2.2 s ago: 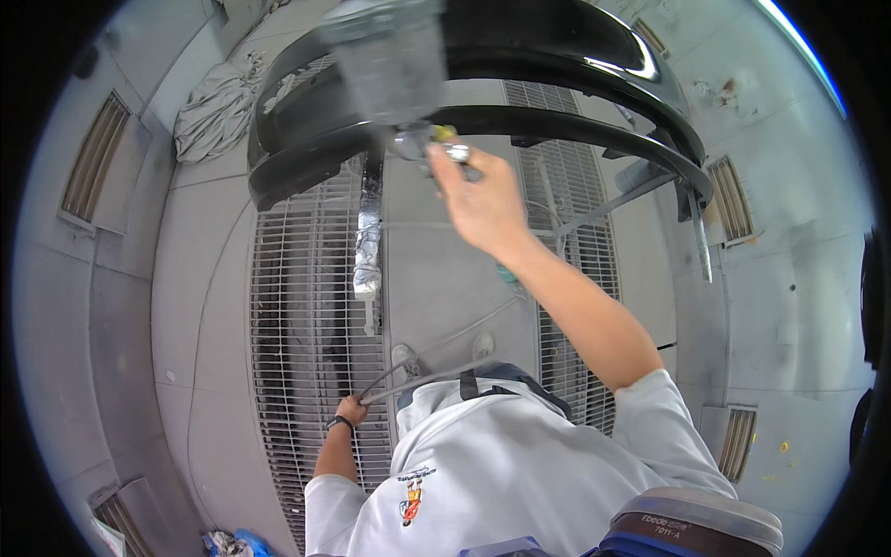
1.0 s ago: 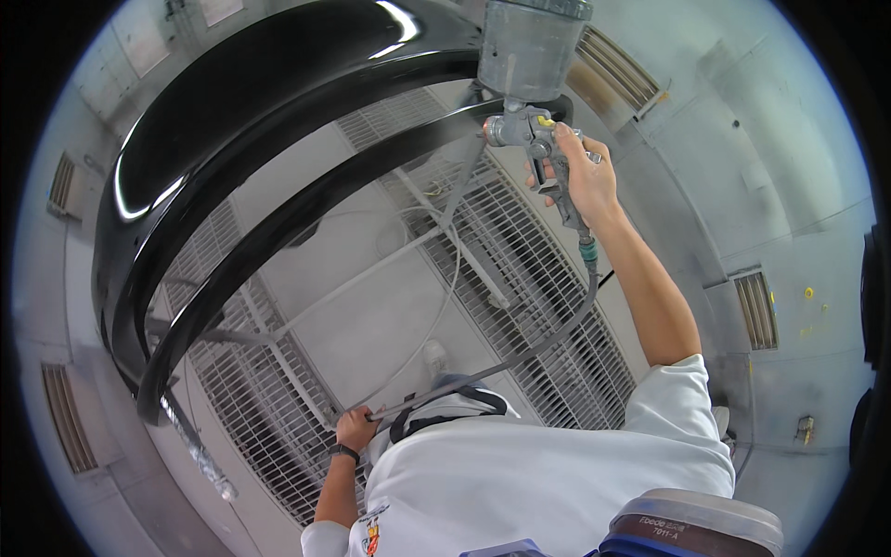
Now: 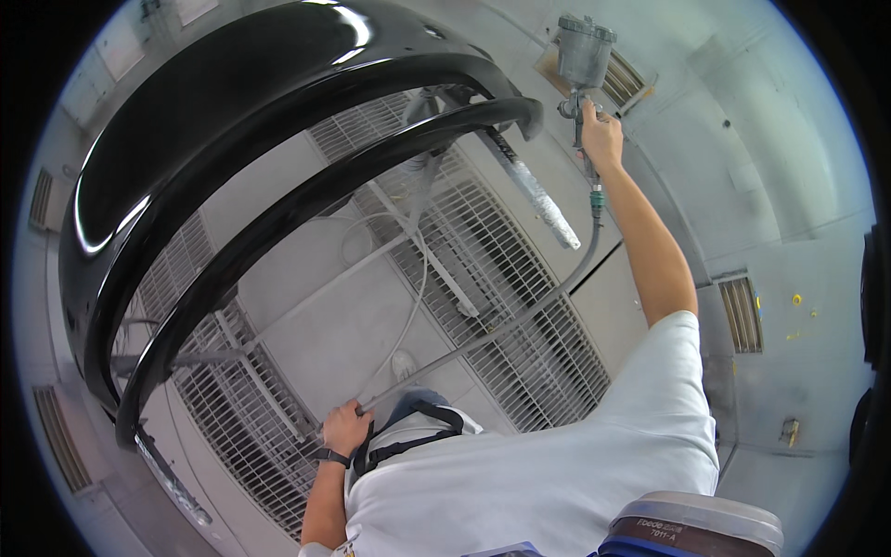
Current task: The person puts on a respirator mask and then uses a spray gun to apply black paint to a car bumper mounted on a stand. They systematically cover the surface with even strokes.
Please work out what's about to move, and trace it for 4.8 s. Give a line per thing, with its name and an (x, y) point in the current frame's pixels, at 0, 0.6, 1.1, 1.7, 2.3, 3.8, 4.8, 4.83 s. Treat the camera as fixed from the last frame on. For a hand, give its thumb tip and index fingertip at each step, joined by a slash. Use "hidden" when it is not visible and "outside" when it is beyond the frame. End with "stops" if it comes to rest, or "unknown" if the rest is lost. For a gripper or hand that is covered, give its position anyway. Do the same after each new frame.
spray gun with paint cup: (581, 97) (155, 252) (79, 433) (87, 333) (548, 69) (510, 62) (491, 69) (490, 71)
gray air hose: (498, 331) (487, 422) (394, 422) (445, 410) (542, 352) (570, 262) (577, 253) (576, 252)
left hand: (371, 414)/(358, 412) (346, 460)/(338, 457) (327, 486)/(326, 489) (324, 464)/(317, 468) (381, 386)/(360, 393) (466, 336)/(448, 339) (481, 332)/(465, 326) (484, 330)/(468, 323)
right hand: (584, 101)/(579, 123) (138, 250)/(210, 260) (68, 436)/(88, 423) (66, 330)/(112, 321) (577, 60)/(568, 88) (537, 71)/(535, 64) (519, 63)/(520, 62) (520, 65)/(522, 65)

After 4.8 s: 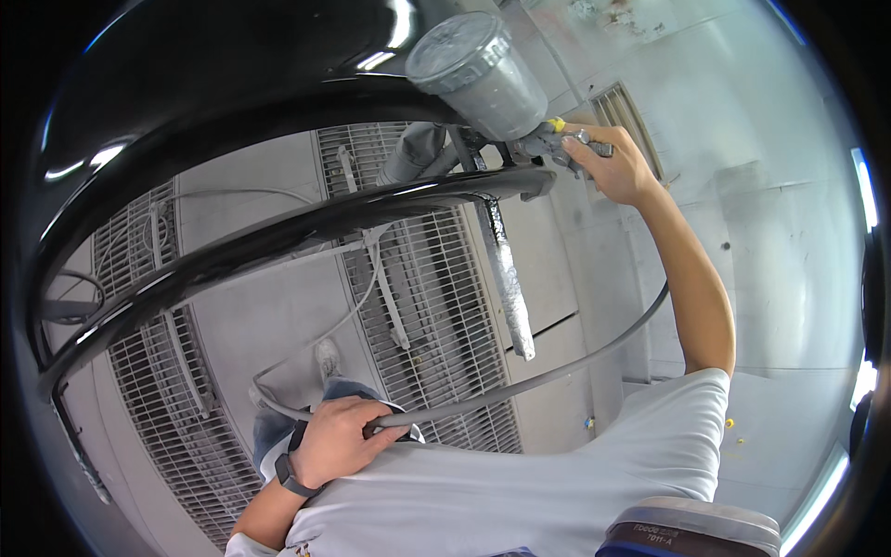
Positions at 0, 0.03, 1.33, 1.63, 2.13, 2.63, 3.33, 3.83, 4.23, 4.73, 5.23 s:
spray gun with paint cup: (526, 132) (524, 133) (481, 123) (307, 122) hidden hidden hidden hidden hidden hidden hidden
gray air hose: (529, 383) (529, 382) (434, 415) (342, 472) (245, 519) (218, 515) (194, 549) (203, 556) (206, 545) outside (209, 550)
left hand: (400, 433)/(385, 419) (403, 432)/(389, 418) (319, 463)/(302, 449) (254, 496)/(238, 481) (198, 530)/(187, 523) (198, 542)/(192, 537) outside outside outside/(179, 556) outside/(168, 547) outside/(176, 549)
right hand: (563, 142)/(563, 137) (563, 144)/(563, 140) (510, 153)/(511, 130) (328, 160)/(358, 119) unknown

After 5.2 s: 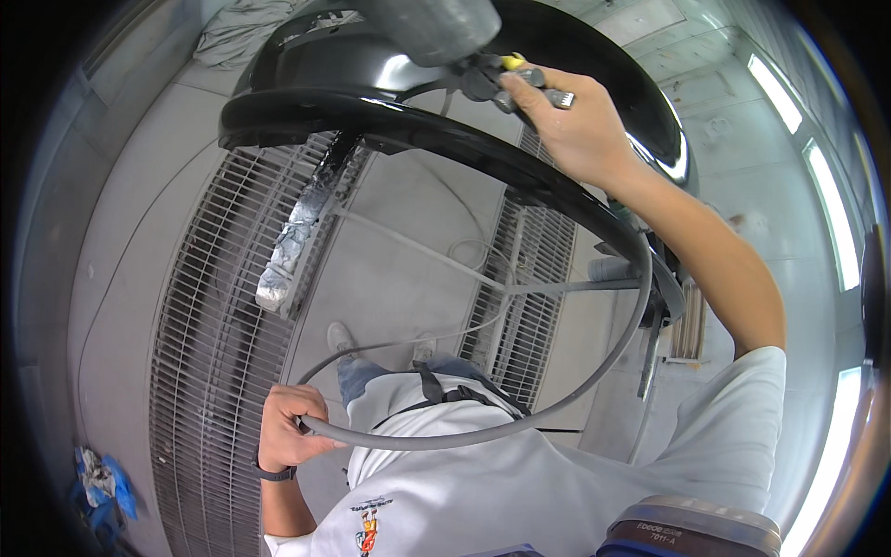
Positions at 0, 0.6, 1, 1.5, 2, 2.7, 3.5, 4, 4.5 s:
spray gun with paint cup: (476, 67) (482, 63) (579, 120) (670, 209) (698, 275) (708, 308) (687, 239) (519, 70) (562, 57)
gray air hose: (494, 432) (472, 429) (488, 433) (522, 436) (555, 432) (591, 417) (554, 426) (516, 409) (531, 409)
left hand: (350, 449)/(320, 431) (313, 424)/(288, 406) (337, 422)/(307, 405) (388, 412)/(357, 393) (460, 404)/(440, 385) (521, 400)/(506, 383) (427, 397)/(407, 379) (334, 406)/(316, 396) (340, 404)/(323, 394)
right hand: (508, 84)/(507, 91) (511, 85)/(510, 103) (600, 142)/(591, 159) (680, 228)/(666, 237) (705, 286)/(692, 285) (712, 316)/(701, 316) (693, 264)/(687, 253) (543, 83)/(539, 111) (587, 49)/(579, 84)

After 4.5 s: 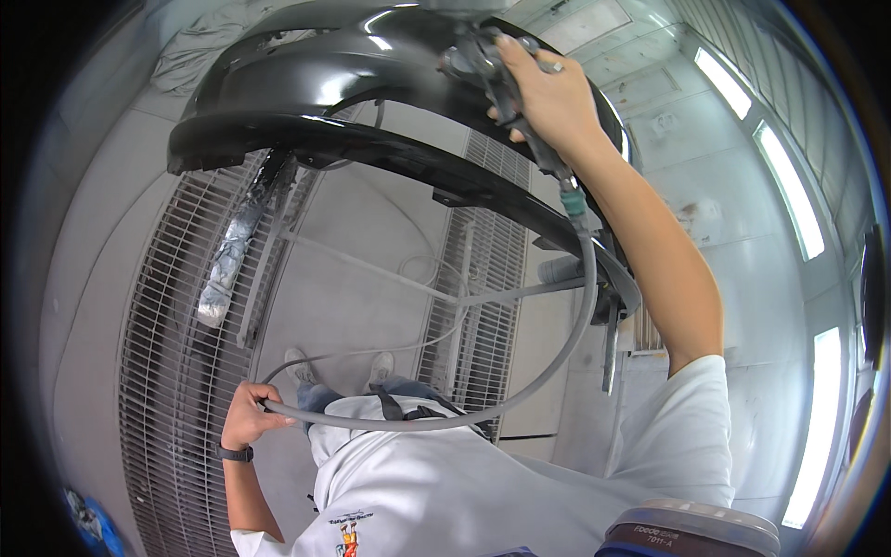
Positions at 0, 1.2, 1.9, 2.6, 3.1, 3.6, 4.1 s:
spray gun with paint cup: (476, 53) (673, 283) (676, 279) (634, 140) outside (528, 24) (674, 186)
gray air hose: (487, 414) (546, 421) (560, 402) (519, 435) (478, 359) (481, 377) (535, 411)
left hand: (294, 424)/(276, 415) (457, 389)/(444, 379) (460, 389)/(438, 385) (322, 396)/(304, 390) (286, 411)/(267, 413) (300, 399)/(278, 401) (400, 378)/(382, 374)
right hand: (498, 41)/(496, 78) (684, 294)/(669, 295) (680, 280)/(669, 291) (657, 132)/(641, 160) outside (544, 11)/(518, 26) (688, 187)/(671, 195)

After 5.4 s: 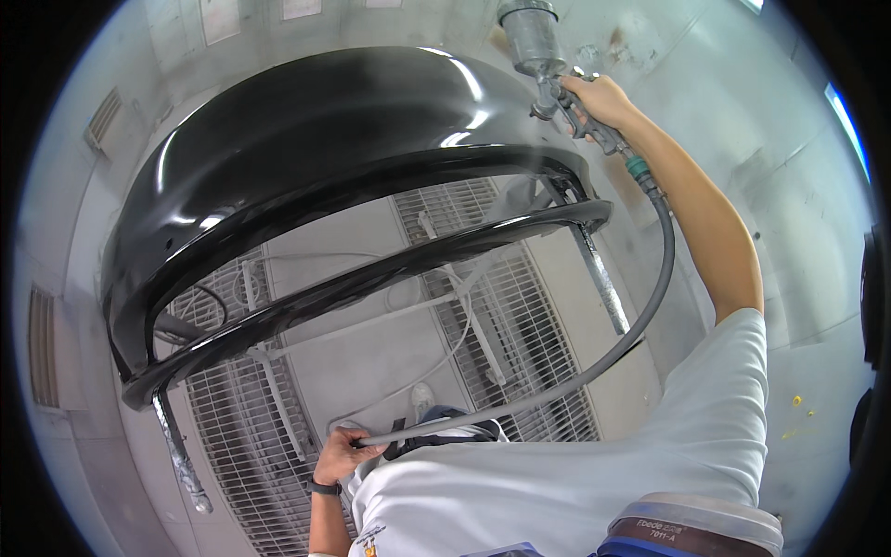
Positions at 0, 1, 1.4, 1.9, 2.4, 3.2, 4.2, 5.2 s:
spray gun with paint cup: (551, 88) (104, 186) (119, 166) (325, 46) (528, 60) (607, 108) (332, 35) (114, 158)
gray air hose: (564, 389) (394, 395) (402, 396) (500, 405) (554, 383) (577, 347) (494, 395) (345, 361)
left hand: (386, 448)/(375, 452) (306, 495)/(301, 502) (309, 497)/(302, 505) (338, 474)/(326, 480) (391, 445)/(378, 447) (428, 411)/(405, 417) (321, 468)/(314, 471) (306, 492)/(304, 501)
right hand: (563, 78)/(572, 109) (103, 190)/(110, 174) (106, 158)/(129, 156) (337, 20)/(346, 53) (550, 47)/(540, 72) (619, 103)/(614, 122) (338, 16)/(367, 51) (101, 148)/(117, 147)

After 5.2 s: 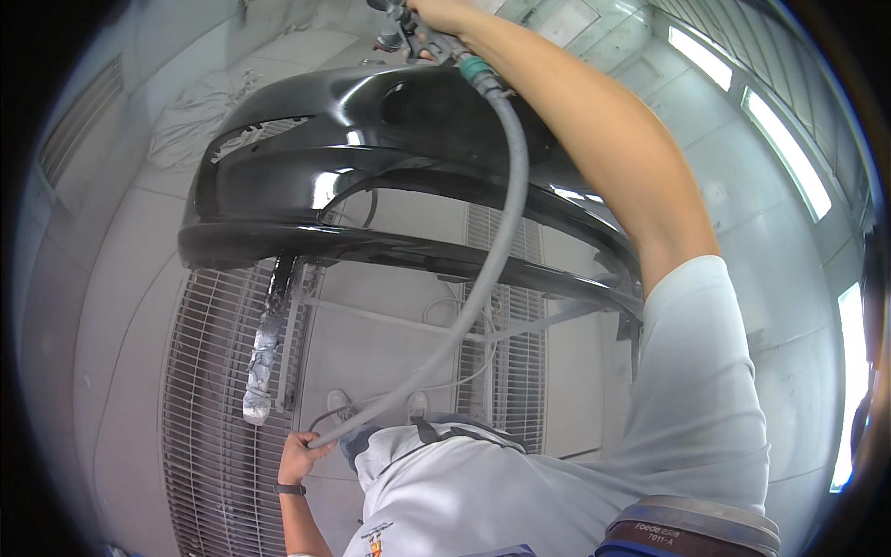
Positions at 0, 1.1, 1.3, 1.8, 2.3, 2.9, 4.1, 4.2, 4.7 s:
spray gun with paint cup: (406, 24) (686, 188) (692, 203) (692, 227) (692, 225) (628, 102) (495, 25) (546, 42) (666, 149)
gray air hose: (452, 338) (602, 400) (613, 397) (621, 394) (613, 375) (572, 375) (514, 324) (539, 329) (596, 365)
left hand: (333, 446)/(323, 454) (483, 407)/(470, 407) (509, 402)/(492, 401) (532, 392)/(516, 390) (521, 395)/(502, 396) (402, 422)/(385, 428) (390, 433)/(380, 441) (407, 426)/(397, 432) (504, 403)/(491, 404)
right hand: (412, 4)/(412, 19) (698, 188)/(686, 196) (704, 206)/(692, 213) (703, 231)/(692, 239) (694, 222)/(688, 238) (637, 98)/(631, 118) (500, 12)/(495, 27) (554, 31)/(549, 49) (675, 149)/(664, 159)

